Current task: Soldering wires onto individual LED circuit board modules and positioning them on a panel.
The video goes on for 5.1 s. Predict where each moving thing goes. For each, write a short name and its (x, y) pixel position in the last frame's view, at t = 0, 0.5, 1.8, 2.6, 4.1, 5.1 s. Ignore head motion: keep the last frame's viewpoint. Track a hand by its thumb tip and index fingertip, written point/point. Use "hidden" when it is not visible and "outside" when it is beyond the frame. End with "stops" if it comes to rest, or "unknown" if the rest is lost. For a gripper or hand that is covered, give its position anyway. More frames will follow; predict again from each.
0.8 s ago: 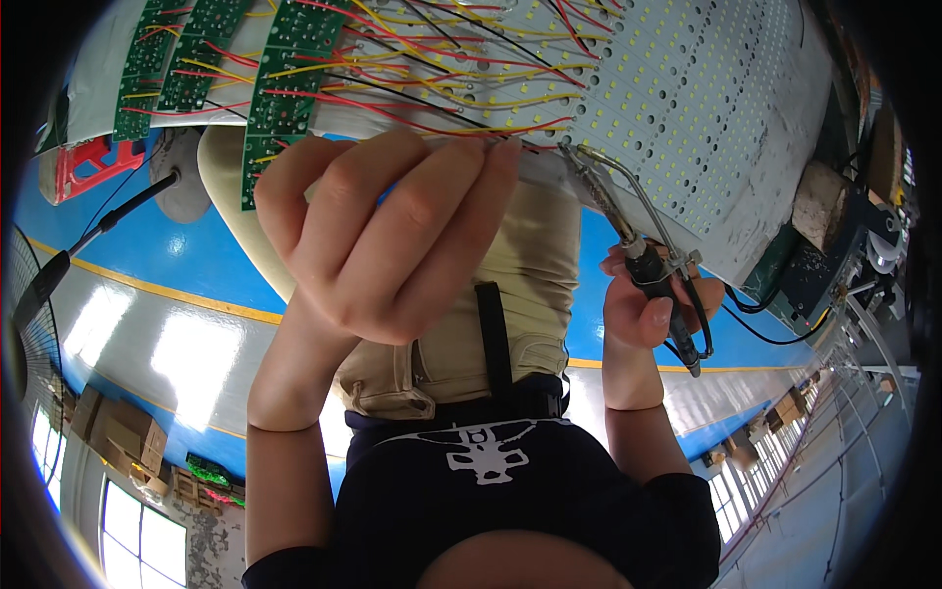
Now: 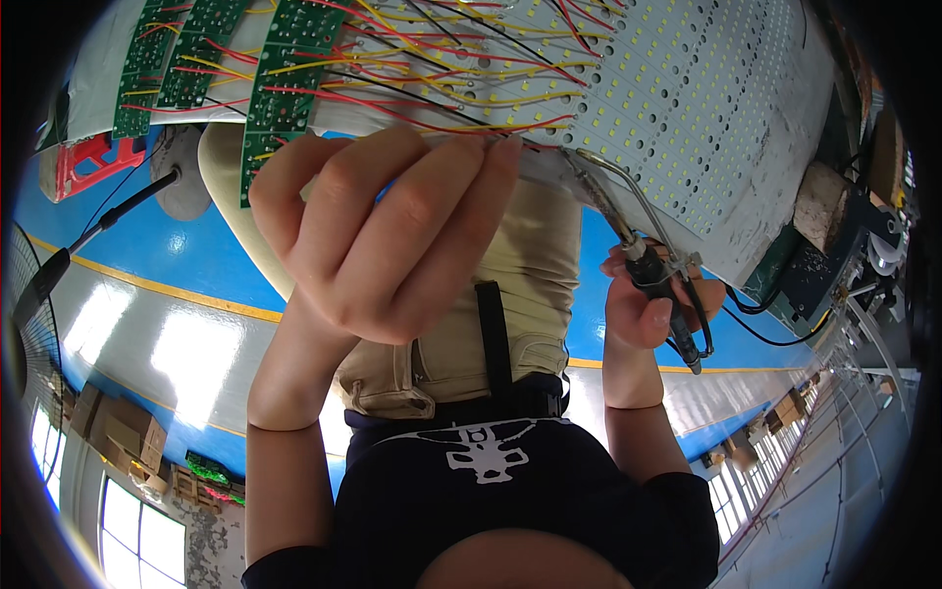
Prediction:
soldering iron with solder feed tube: (643, 262) (740, 277) (714, 228) (719, 228) (715, 223) (715, 220)
right hand: (666, 308)/(665, 257) (750, 337)/(754, 310) (758, 248)/(771, 235) (744, 235)/(779, 238) (751, 233)/(761, 227) (736, 219)/(763, 221)

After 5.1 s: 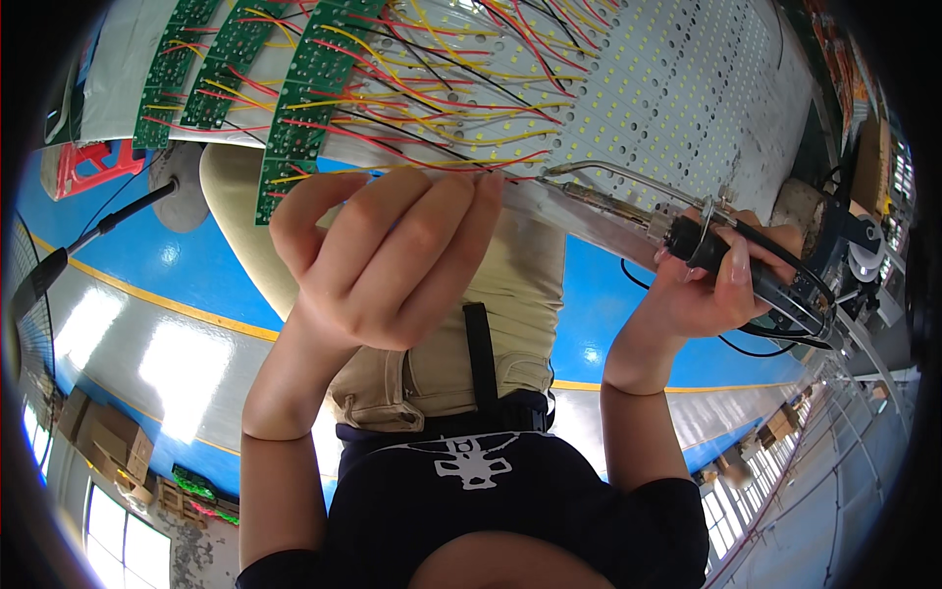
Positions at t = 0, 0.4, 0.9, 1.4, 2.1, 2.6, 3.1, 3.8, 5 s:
soldering iron with solder feed tube: (686, 239) (689, 243) (692, 242) (707, 251) (751, 227) (741, 231) stops
right hand: (704, 237)/(733, 237) (721, 252)/(716, 229) (722, 257)/(710, 221) (745, 263)/(739, 237) (780, 265)/(775, 237) (771, 261)/(764, 234) unknown

